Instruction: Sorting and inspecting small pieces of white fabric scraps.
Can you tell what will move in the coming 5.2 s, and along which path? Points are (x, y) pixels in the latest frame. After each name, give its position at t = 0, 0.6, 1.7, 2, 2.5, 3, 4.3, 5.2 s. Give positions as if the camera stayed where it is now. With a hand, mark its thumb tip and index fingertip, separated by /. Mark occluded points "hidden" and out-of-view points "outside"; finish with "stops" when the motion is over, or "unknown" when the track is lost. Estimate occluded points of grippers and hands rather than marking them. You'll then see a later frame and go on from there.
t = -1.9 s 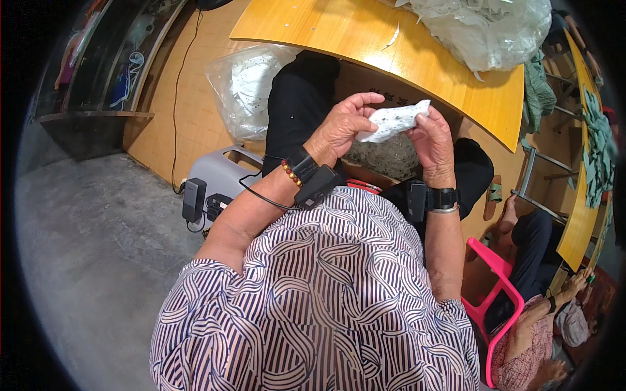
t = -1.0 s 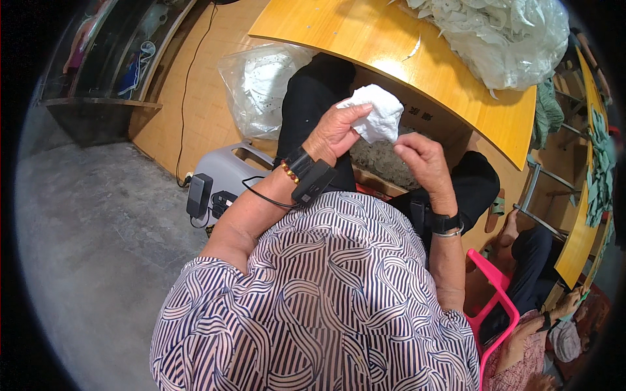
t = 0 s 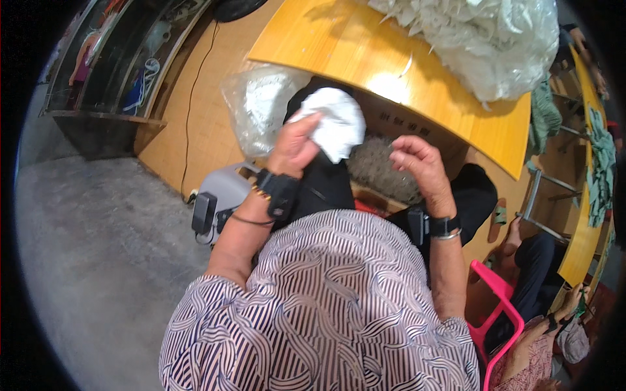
white speckled fabric piece: (335, 121) (260, 101) (260, 101) (260, 101) (260, 101) (260, 101) (260, 101) hidden
white speckled fabric piece: hidden hidden (412, 119) (395, 119) (385, 129) (385, 133) (395, 144) (250, 92)
left hand: (318, 115)/(327, 101) (257, 116)/(260, 119) (398, 118)/(412, 120) (405, 125)/(408, 115) (391, 125)/(396, 128) (396, 150)/(400, 137) (364, 149)/(367, 140) (258, 105)/(256, 105)
right hand: (398, 156)/(395, 147) (434, 44)/(432, 41) (407, 157)/(404, 164) (404, 162)/(399, 163) (415, 138)/(410, 135) (410, 145)/(404, 141) (427, 134)/(416, 126) (396, 88)/(391, 80)

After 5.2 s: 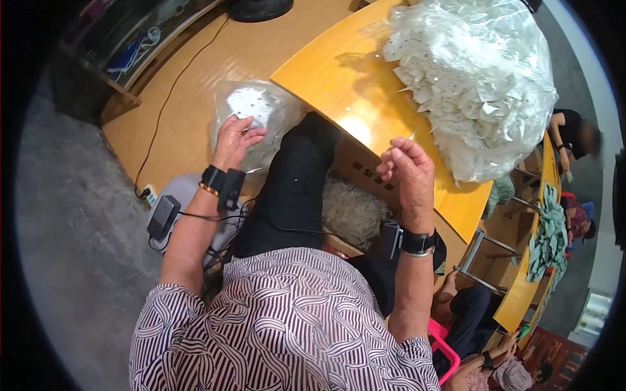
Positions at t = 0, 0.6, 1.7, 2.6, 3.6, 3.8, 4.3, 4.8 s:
white speckled fabric piece: (249, 105) (256, 116) (256, 116) (256, 116) (256, 116) (256, 116) (256, 116) hidden
white speckled fabric piece: hidden hidden (435, 169) (391, 185) (382, 192) (380, 197) (366, 199) (245, 111)
left hand: (254, 122)/(252, 120) (256, 129)/(260, 125) (390, 186)/(397, 190) (377, 164)/(395, 176) (372, 196)/(376, 184) (368, 203)/(376, 191) (359, 188)/(367, 181) (235, 109)/(242, 105)
right hand: (396, 153)/(392, 144) (447, 92)/(447, 97) (446, 191)/(435, 183) (379, 206)/(386, 200) (399, 200)/(395, 187) (397, 201)/(398, 187) (392, 200)/(390, 192) (417, 163)/(422, 157)

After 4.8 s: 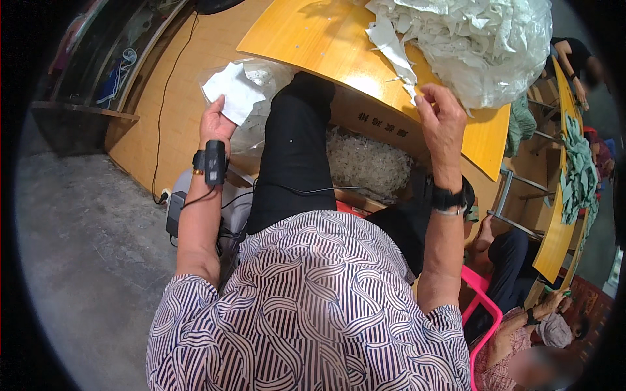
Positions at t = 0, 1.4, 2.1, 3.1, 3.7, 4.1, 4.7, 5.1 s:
white speckled fabric piece: (233, 92) (251, 96) stops
white speckled fabric piece: (389, 45) (363, 102) (373, 139) (377, 175) (380, 141) (361, 136) (368, 155) (348, 135)
left hand: (221, 93)/(228, 87) (372, 103)/(380, 95) (371, 146)/(382, 123) (359, 179)/(380, 170) (356, 134)/(383, 146) (366, 129)/(368, 119) (369, 135)/(376, 135) (355, 124)/(364, 115)
right hand: (419, 98)/(423, 91) (382, 169)/(381, 160) (391, 154)/(380, 147) (393, 156)/(380, 146) (406, 130)/(398, 125) (383, 150)/(376, 147) (389, 137)/(386, 132) (389, 148)/(391, 145)

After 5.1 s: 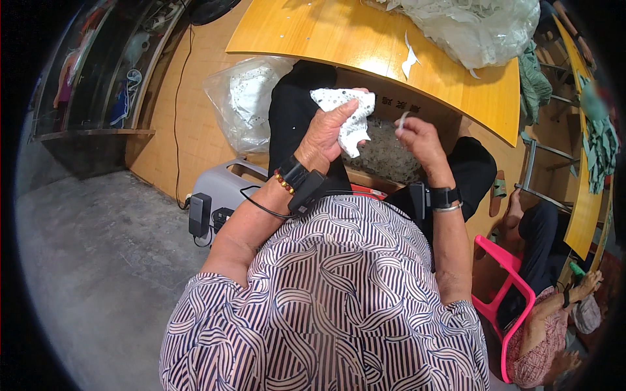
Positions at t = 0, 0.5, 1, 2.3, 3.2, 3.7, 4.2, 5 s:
white speckled fabric piece: (348, 115) (370, 123) (366, 127) (369, 142) (363, 146) (365, 149) (357, 123) (364, 131)
left hand: (355, 103)/(364, 93) (375, 130)/(372, 101) (371, 130)/(378, 117) (365, 149)/(375, 139) (368, 134)/(376, 131) (369, 136)/(378, 133) (343, 100)/(356, 98) (351, 116)/(364, 111)
right hand: (398, 125)/(400, 121) (392, 120)/(389, 109) (392, 113)/(384, 111) (394, 120)/(385, 119) (375, 127)/(372, 127) (381, 124)/(383, 120) (375, 121)/(362, 118) (378, 111)/(372, 108)

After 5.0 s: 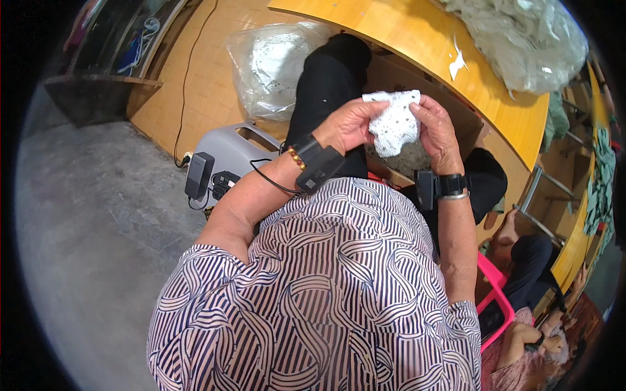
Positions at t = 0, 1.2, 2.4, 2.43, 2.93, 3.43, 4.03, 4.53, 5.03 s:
white speckled fabric piece: (394, 121) (276, 59) stops
white speckled fabric piece: hidden hidden (435, 86) (433, 89) (417, 105) (407, 116) (413, 123) (422, 127) (390, 98)
left hand: (387, 104)/(399, 102) (274, 71)/(279, 72) (418, 100)/(429, 101) (418, 97)/(430, 97) (421, 105)/(427, 91) (408, 108)/(419, 99) (416, 125)/(426, 109) (407, 122)/(418, 110) (383, 92)/(387, 76)
right hand: (414, 106)/(407, 101) (473, 57)/(472, 54) (443, 120)/(438, 123) (441, 122)/(436, 125) (440, 129)/(428, 115) (435, 116)/(426, 113) (434, 120)/(424, 110) (440, 118)/(432, 104) (430, 122)/(426, 111)

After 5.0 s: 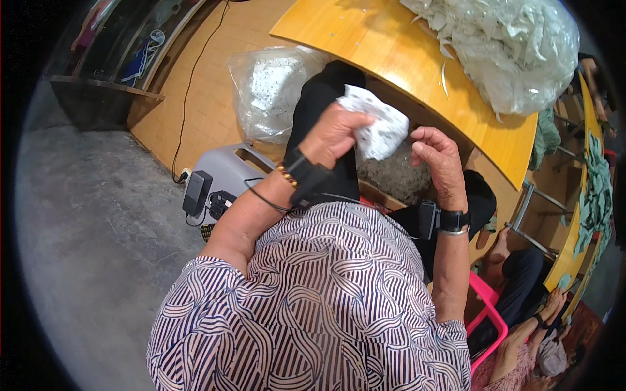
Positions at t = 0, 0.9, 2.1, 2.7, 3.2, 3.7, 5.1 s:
white speckled fabric piece: (378, 123) (273, 81) stops
white speckled fabric piece: hidden hidden (463, 3) (443, 21) (431, 116) (421, 120) (413, 129)
thin white fabric offcut: (444, 78) (424, 67) hidden hidden hidden hidden hidden
left hand: (371, 118)/(375, 102) (260, 90)/(264, 86) (383, 56)/(389, 47) (377, 59)/(383, 52) (405, 115)/(416, 134) (430, 127)/(430, 120) (411, 131)/(414, 130)
right hand: (417, 146)/(413, 135) (414, 109)/(427, 87) (461, 12)/(460, 18) (450, 37)/(446, 46) (450, 137)/(444, 142) (438, 155)/(428, 159) (422, 139)/(427, 130)

